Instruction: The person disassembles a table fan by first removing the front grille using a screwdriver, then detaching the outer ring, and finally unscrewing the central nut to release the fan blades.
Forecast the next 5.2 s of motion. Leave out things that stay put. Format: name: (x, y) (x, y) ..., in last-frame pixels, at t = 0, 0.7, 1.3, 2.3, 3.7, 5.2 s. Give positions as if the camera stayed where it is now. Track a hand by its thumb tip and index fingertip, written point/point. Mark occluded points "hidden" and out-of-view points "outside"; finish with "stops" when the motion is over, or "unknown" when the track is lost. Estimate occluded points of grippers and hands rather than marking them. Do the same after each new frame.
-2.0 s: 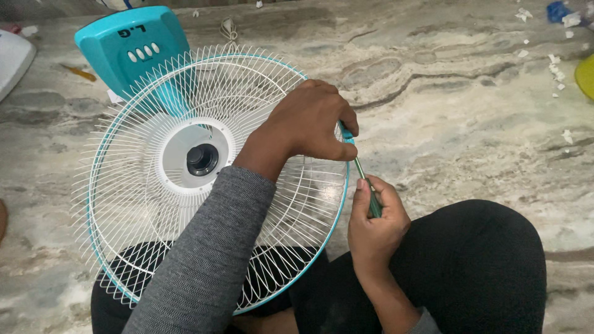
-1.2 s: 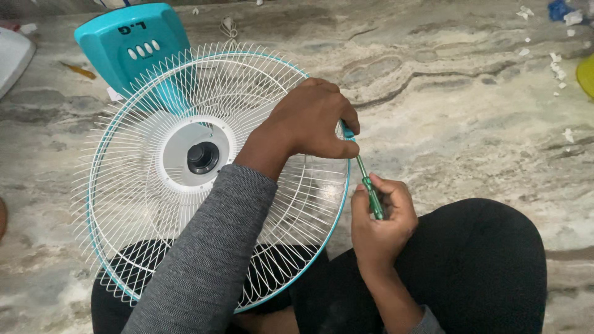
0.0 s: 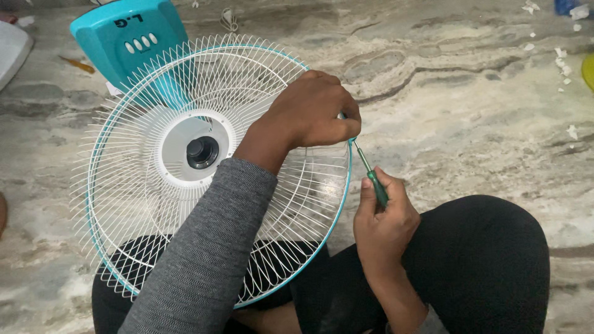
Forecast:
right hand: (367, 178)/(375, 171) (361, 178)/(372, 176) (379, 162)/(367, 177) (374, 173)/(360, 172) (365, 180)/(362, 169) (356, 176)/(355, 168)

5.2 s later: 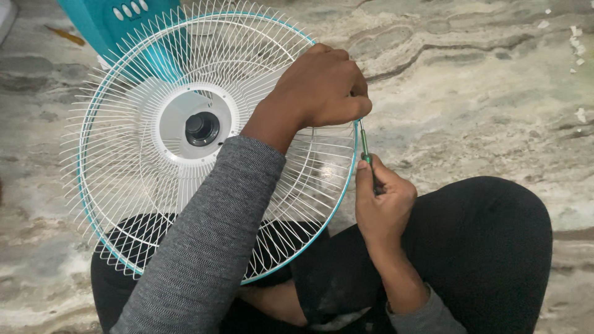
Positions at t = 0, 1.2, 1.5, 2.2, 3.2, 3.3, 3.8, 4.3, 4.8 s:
green-handled screwdriver: (367, 157) (379, 159) (384, 157) (381, 159) (377, 163) (377, 164) (381, 166) (382, 165) (377, 164)
right hand: (362, 161)/(360, 153) (378, 168)/(380, 150) (383, 167)/(386, 151) (381, 166)/(379, 154) (379, 168)/(376, 154) (378, 169)/(377, 152) (371, 166)/(380, 155) (374, 166)/(378, 154) (377, 167)/(363, 169)

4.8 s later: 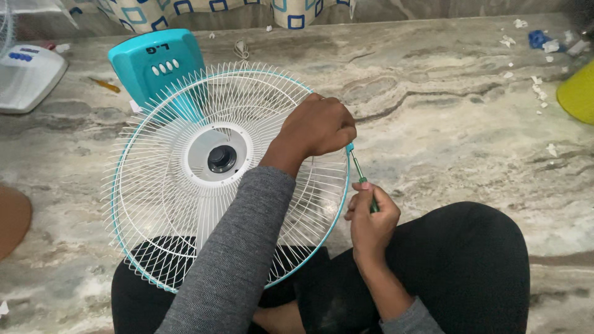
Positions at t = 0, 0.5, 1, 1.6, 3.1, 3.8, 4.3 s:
right hand: (364, 184)/(352, 186) (365, 182)/(364, 173) (362, 182)/(368, 168) (365, 179)/(354, 178) (361, 178)/(370, 173) (365, 180)/(364, 174) (367, 179)/(365, 172)

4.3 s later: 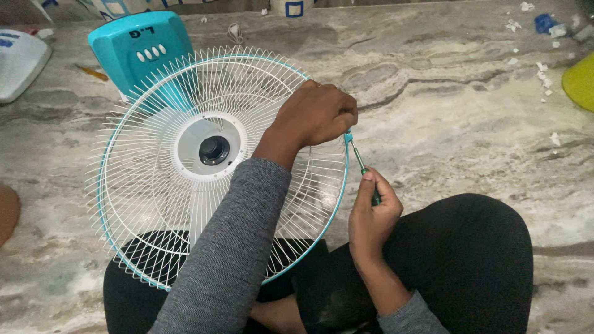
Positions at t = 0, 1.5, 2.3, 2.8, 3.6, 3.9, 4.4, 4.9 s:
right hand: (367, 173)/(366, 166) (357, 175)/(365, 163) (357, 176)/(376, 160) (364, 175)/(364, 163) (368, 172)/(358, 164) (359, 172)/(363, 164) (361, 170)/(358, 163) (361, 172)/(371, 157)

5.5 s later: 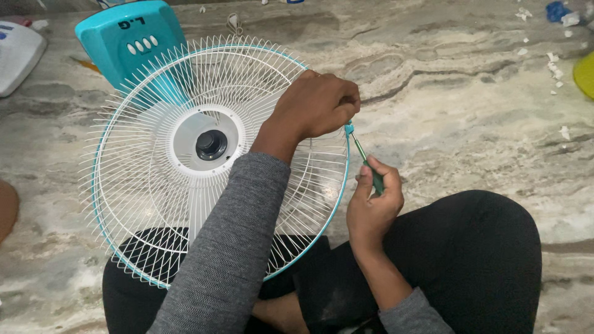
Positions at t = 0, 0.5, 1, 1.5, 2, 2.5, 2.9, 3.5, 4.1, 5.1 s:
right hand: (365, 165)/(368, 160) (374, 167)/(364, 158) (368, 168)/(373, 159) (367, 171)/(370, 161) (365, 167)/(363, 163) (362, 169)/(368, 160) (364, 167)/(369, 158) (364, 169)/(381, 157) (373, 173)/(364, 160) (373, 170)/(366, 162)

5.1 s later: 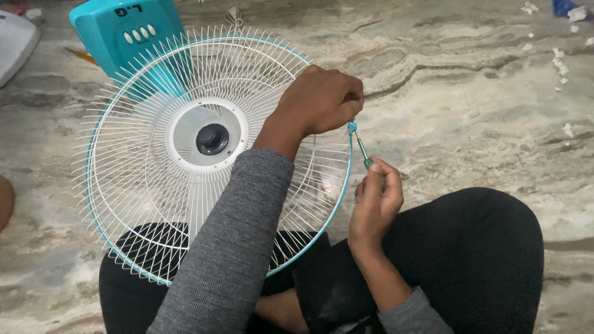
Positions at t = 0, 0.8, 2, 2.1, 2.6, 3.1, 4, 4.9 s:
right hand: (375, 165)/(368, 157) (372, 166)/(367, 157) (363, 166)/(367, 157) (361, 166)/(365, 158) (366, 170)/(372, 154) (369, 162)/(369, 157) stops

